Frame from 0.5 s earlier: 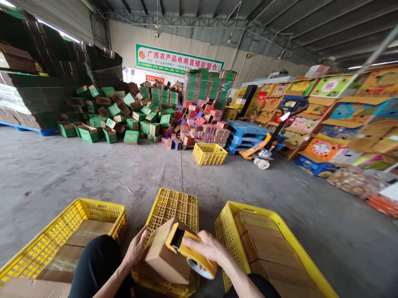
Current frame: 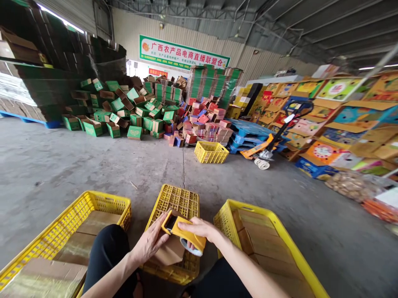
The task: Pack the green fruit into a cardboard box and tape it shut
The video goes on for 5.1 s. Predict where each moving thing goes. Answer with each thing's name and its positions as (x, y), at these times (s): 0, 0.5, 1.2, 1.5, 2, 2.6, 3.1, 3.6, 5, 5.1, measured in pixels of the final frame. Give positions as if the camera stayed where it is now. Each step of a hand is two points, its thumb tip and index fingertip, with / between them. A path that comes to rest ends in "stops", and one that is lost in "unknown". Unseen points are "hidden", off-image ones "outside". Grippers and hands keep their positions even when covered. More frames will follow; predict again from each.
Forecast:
small brown cardboard box: (167, 247) (166, 239) (164, 236) (164, 237) (166, 238) (167, 234) (167, 234) (167, 232) (166, 230) (167, 229)
yellow tape dispenser: (184, 233) (180, 228) (183, 230) (185, 229) (186, 233) (190, 235) (190, 235) (200, 239) (205, 246) (206, 244)
left hand: (166, 235)/(167, 213) (160, 229)/(162, 210) (159, 227)/(166, 212) (159, 231)/(167, 215) (164, 253)/(171, 220) (166, 254)/(173, 220) (169, 253)/(175, 220) (166, 257)/(175, 225) (174, 257)/(181, 228) (174, 257)/(182, 230)
right hand: (178, 223)/(182, 233) (175, 218)/(179, 222) (183, 223)/(186, 227) (183, 222)/(188, 228) (183, 226)/(188, 231) (187, 228)/(191, 232) (187, 229)/(193, 234) (197, 232)/(202, 238) (199, 235)/(206, 243) (201, 236)/(208, 243)

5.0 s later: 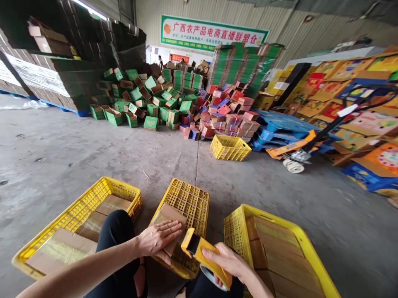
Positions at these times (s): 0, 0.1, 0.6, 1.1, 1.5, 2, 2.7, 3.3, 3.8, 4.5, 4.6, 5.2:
small brown cardboard box: (167, 230) (168, 229) (166, 231) (168, 229) (169, 230) (169, 229) (163, 234) (172, 245) (170, 245) (174, 249) stops
yellow tape dispenser: (206, 257) (208, 255) (207, 258) (209, 259) (212, 259) (209, 255) (195, 256) (195, 249) (174, 235) (174, 237) (174, 237) (177, 240)
left hand: (172, 260)/(183, 231) (172, 260)/(184, 233) (176, 265)/(190, 238) (175, 265)/(190, 242) (176, 264)/(191, 246) (177, 265)/(191, 243) (155, 211)/(160, 216) (158, 219)/(173, 230) (155, 224)/(161, 217) (156, 258)/(162, 222) (156, 258)/(163, 223) (158, 261)/(169, 227)
right hand: (200, 245)/(209, 254) (202, 246)/(211, 254) (204, 250)/(210, 256) (206, 253)/(216, 259) (213, 261)/(222, 266) (212, 255)/(220, 262) (190, 246)/(197, 253) (192, 241)/(197, 244) (170, 229)/(172, 234) (171, 231)/(174, 236) (171, 230)/(174, 237) unknown

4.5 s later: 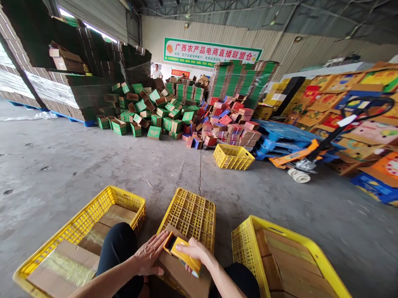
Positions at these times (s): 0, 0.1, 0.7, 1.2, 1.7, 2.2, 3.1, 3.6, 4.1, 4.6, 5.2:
small brown cardboard box: (182, 267) (181, 266) (182, 265) (181, 260) (182, 268) (180, 264) (179, 262) (173, 254) stops
yellow tape dispenser: (182, 253) (182, 253) (186, 256) (189, 258) (198, 266) (197, 266) (199, 266) (186, 256) (190, 258) (194, 261) (199, 267)
left hand: (163, 277)/(169, 236) (163, 277)/(169, 237) (164, 281)/(176, 241) (166, 283)/(177, 242) (166, 283)/(178, 244) (170, 292)/(184, 249) (174, 281)/(185, 248) (168, 275)/(176, 239) (166, 272)/(177, 238) (173, 286)/(183, 243) (172, 283)/(181, 244)

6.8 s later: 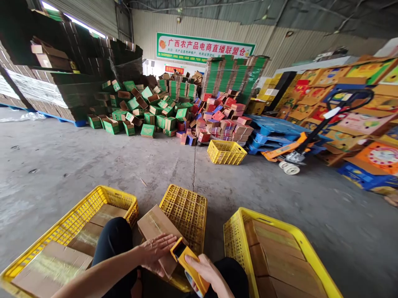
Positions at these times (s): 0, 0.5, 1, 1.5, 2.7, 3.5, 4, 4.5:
small brown cardboard box: (160, 240) (162, 238) (159, 239) (159, 239) (161, 238) (162, 243) (179, 267) (172, 259)
yellow tape dispenser: (190, 265) (191, 265) (195, 275) (195, 278) (208, 297) (193, 288) (223, 295) (200, 262)
left hand: (163, 277)/(177, 241) (165, 278)/(177, 242) (164, 283)/(176, 247) (168, 291)/(181, 253) (170, 290)/(185, 262) (151, 219)/(148, 220) (157, 234)/(159, 243) (156, 236)/(157, 242)
right hand: (186, 252)/(191, 262) (186, 254)/(193, 266) (190, 263)/(195, 282) (191, 267)/(196, 286) (203, 281)/outside (190, 274)/(194, 297) (214, 285)/outside (191, 258)/(206, 272)

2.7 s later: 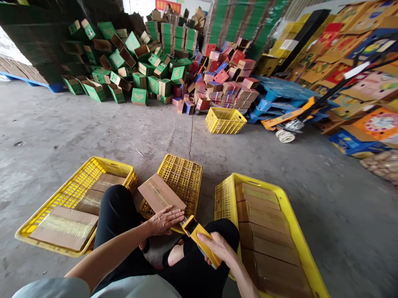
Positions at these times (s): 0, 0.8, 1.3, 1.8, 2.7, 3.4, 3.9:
small brown cardboard box: (162, 199) (162, 203) (179, 220) (172, 215) (163, 208) (163, 204) (162, 205)
yellow tape dispenser: (202, 241) (190, 235) (216, 243) (197, 220) (178, 214) (186, 218) (190, 221)
left hand: (171, 235)/(184, 217) (151, 185)/(149, 186) (157, 197)/(160, 203) (157, 199)/(159, 202) (155, 225)/(165, 199) (165, 230)/(176, 198) (163, 233)/(176, 196)
right hand: (198, 230)/(203, 244) (188, 226)/(190, 241) (209, 235)/(222, 248) (189, 217)/(202, 227) (174, 208)/(180, 220) (182, 212)/(189, 223) (188, 215)/(194, 225)

